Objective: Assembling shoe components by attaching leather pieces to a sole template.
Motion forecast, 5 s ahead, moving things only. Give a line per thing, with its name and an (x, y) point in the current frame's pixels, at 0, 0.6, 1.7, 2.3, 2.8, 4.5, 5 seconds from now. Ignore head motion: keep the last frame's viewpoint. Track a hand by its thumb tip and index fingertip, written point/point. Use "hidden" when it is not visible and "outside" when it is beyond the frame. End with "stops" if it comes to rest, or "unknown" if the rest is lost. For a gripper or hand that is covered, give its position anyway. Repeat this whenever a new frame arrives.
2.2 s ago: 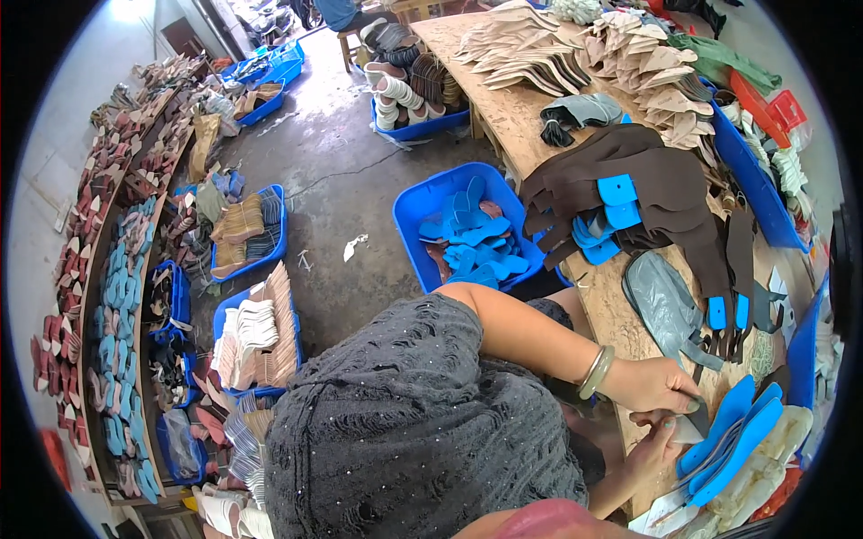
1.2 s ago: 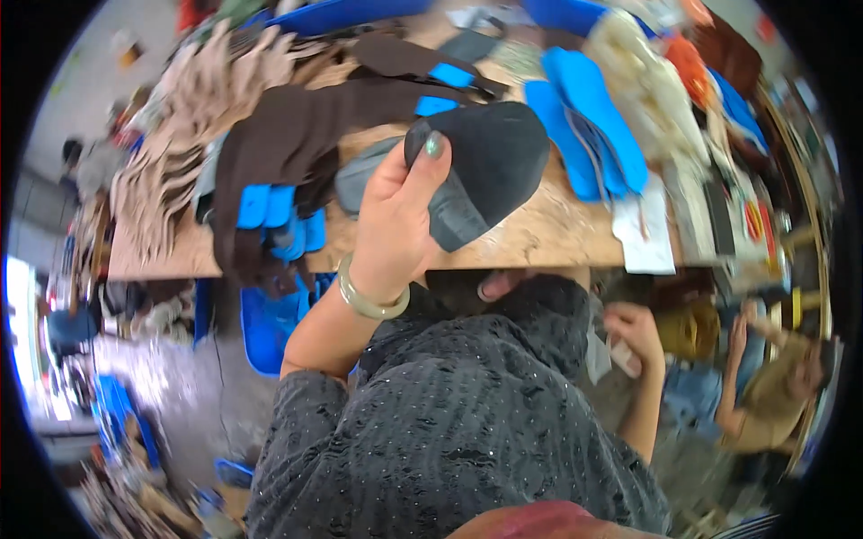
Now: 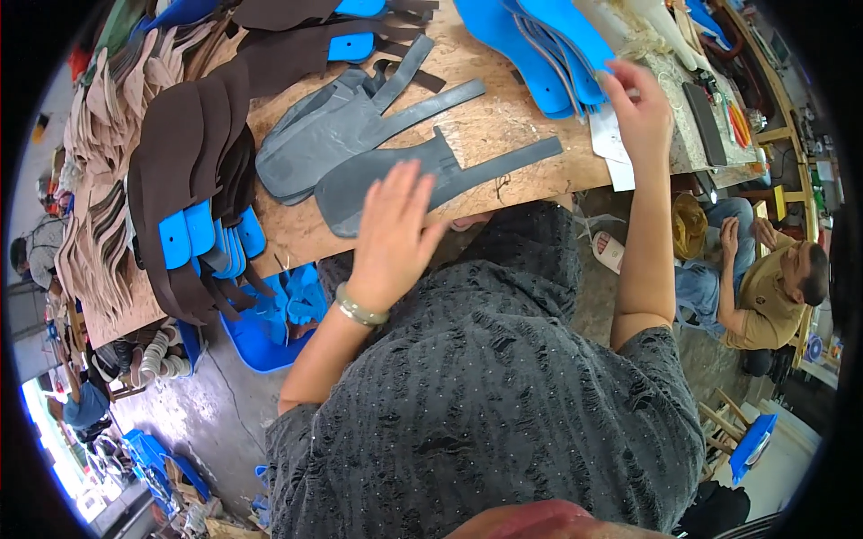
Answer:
grey-brown leather piece: (384, 182) (432, 217) stops
blue and pink insole: (569, 34) (550, 9) (371, 198) (361, 207) (355, 208) (427, 186) (431, 188)
left hand: (439, 222)/(429, 176) (491, 241)/(490, 201) (343, 250)/(312, 222) (357, 247)/(321, 211) (376, 240)/(319, 191) (402, 229)/(400, 179) (409, 229)/(407, 182)
right hand: (602, 76)/(609, 65) (603, 60)/(611, 37) (475, 188)/(448, 147) (478, 196)/(448, 156) (473, 197)/(444, 161) (505, 179)/(488, 143) (502, 179)/(485, 148)

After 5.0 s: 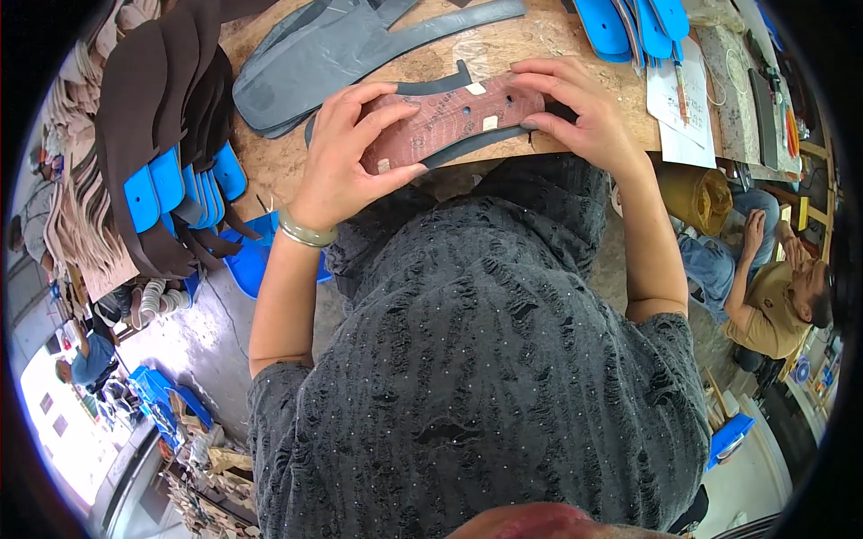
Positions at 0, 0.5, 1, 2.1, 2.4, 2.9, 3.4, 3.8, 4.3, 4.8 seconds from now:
grey-brown leather piece: (452, 150) (452, 150) (452, 150) (411, 41) (373, 122) (220, 86) (273, 49) (282, 53) outside outside
blue and pink insole: (442, 123) (451, 111) (389, 101) (418, 50) (408, 111) (233, 26) (277, 3) (280, 7) outside outside
left hand: (412, 165)/(412, 110) (425, 167)/(408, 92) (337, 142)/(277, 115) (401, 120)/(358, 64) (312, 128)/(312, 52) (146, 63)/(158, 25) (217, 16)/outside (235, 32)/(252, 15) (341, 109)/(336, 79) (277, 149)/(253, 124)
right hand: (532, 116)/(516, 77) (508, 105)/(483, 66) (465, 108)/(424, 80) (486, 80)/(444, 38) (467, 123)/(431, 66) (401, 51)/(357, 26) (408, 35)/(369, 17) (403, 62)/(380, 38) unknown

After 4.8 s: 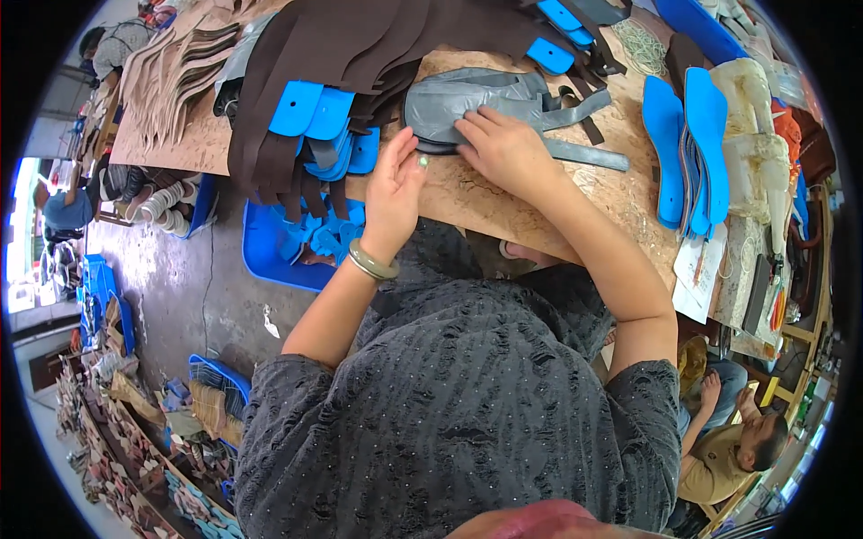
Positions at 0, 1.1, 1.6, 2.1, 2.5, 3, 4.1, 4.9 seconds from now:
grey-brown leather piece: (469, 115) (536, 148) (548, 141) (538, 135) (540, 135) (535, 123) (538, 134) (530, 125)
left hand: (420, 163)/(410, 130) (544, 159)/(550, 151) (548, 176)/(558, 164) (526, 168)/(538, 140) (523, 160)/(528, 128) (516, 161)/(527, 139) (519, 155)/(526, 139) (539, 136)/(544, 130)
right hand: (466, 152)/(464, 125) (556, 176)/(570, 149) (568, 187)/(579, 167) (546, 174)/(542, 161) (549, 160)/(535, 151) (545, 157)/(530, 150) (540, 156)/(529, 155) (557, 166)/(544, 165)

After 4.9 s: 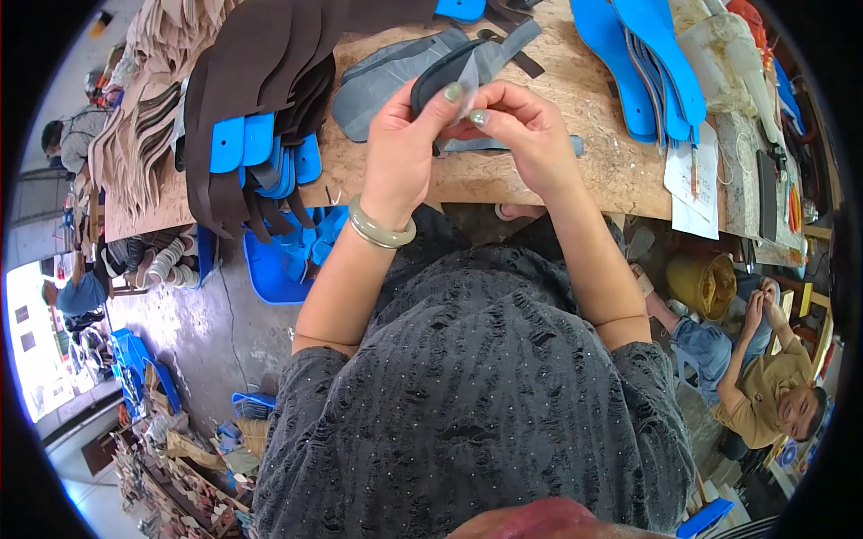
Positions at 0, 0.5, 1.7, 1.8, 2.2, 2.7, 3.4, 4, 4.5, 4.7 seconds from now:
grey-brown leather piece: (442, 78) (591, 105) (541, 52) (499, 92) (488, 185) stops
clear backing film: (467, 84) (620, 128) hidden hidden hidden hidden hidden hidden hidden hidden
blue and pink insole: (663, 51) (663, 51) (663, 51) (663, 51) (663, 51) (660, 33) (493, 142) (472, 151) stops
left hand: (447, 85)/(456, 78) (603, 132)/(617, 107) outside (422, 68)/(415, 36) (403, 164)/(400, 130) (402, 161)/(383, 126) (393, 164)/(372, 124) (424, 189)/(386, 119) (425, 191)/(385, 120) (434, 189)/(393, 113)
right hand: (479, 109)/(468, 113) (609, 148)/(598, 148) (595, 185)/(583, 160) (601, 177)/(588, 159) (629, 129)/(630, 114) (668, 71)/(679, 50) (561, 157)/(548, 115) (545, 172)/(523, 129) stops

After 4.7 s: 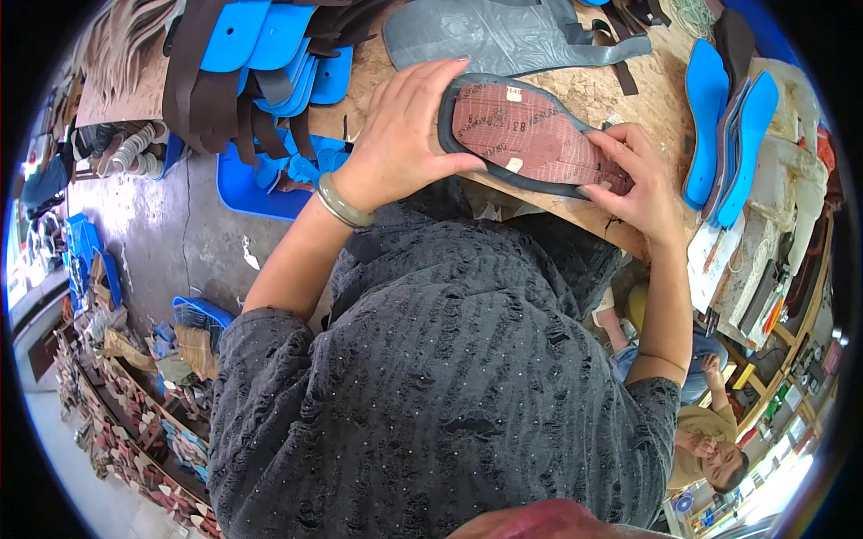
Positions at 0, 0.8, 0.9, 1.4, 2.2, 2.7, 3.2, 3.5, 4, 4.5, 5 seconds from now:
grey-brown leather piece: (519, 175) (519, 175) (519, 175) (519, 175) (519, 175) (519, 175) (544, 111) (561, 82) (601, 127) (769, 268) (751, 348)
blue and pink insole: (533, 136) (537, 139) (537, 139) (570, 156) (584, 164) (547, 143) (579, 105) (621, 88) (644, 128) (787, 298) (757, 382)
grey-brown leather piece: hidden hidden hidden hidden hidden hidden (539, 171) (539, 171) (539, 171) (521, 130) (527, 138)
left hand: (473, 161)/(468, 61) (471, 165)/(476, 54) (468, 163)/(474, 52) (520, 176)/(567, 117) (518, 175)/(562, 133) (431, 59)/(433, 23) (473, 65)/(510, 44) (619, 117)/(638, 83) (623, 104)/(634, 87) (583, 226)/(621, 181) (645, 339)/(695, 233)
right hand: (593, 186)/(593, 136) (590, 184)/(592, 135) (590, 185)/(591, 136) (598, 176)/(601, 133) (621, 196)/(631, 159) (568, 179)/(569, 126) (577, 155)/(600, 109) (588, 150)/(629, 113) (644, 143)/(640, 86) (784, 307)/(794, 275) (732, 369)/(736, 362)

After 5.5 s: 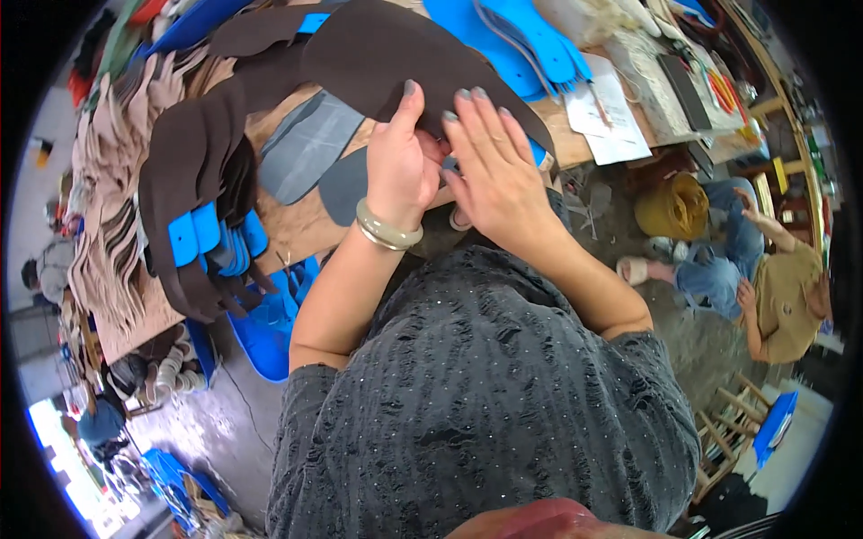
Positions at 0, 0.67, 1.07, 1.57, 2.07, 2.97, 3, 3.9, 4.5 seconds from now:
grey-brown leather piece: (411, 70) (416, 104) (375, 39) hidden hidden (241, 50) (241, 50) hidden hidden
blue and pink insole: (535, 152) (468, 213) (426, 95) hidden hidden (292, 17) (292, 17) hidden hidden
blue and pink insole: (534, 34) (534, 34) (534, 34) (534, 34) (534, 34) (534, 34) (534, 34) outside (476, 35)
left hand: (411, 87)/(429, 74) (417, 109)/(431, 102) (360, 15)/(377, 13) (277, 54)/(278, 48) (426, 243)/(421, 206) (411, 252)/(421, 218) (413, 252)/(422, 219) (346, 231)/(340, 213) (410, 228)/(407, 201)
right hand: (452, 175)/(454, 119) (448, 69)/(448, 78) (474, 11)/(459, 11) (430, 167)/(423, 145) (395, 180)/(374, 167) (384, 109)/(381, 94) (385, 131)/(380, 116) (537, 45)/(541, 26) (492, 72)/(486, 55)

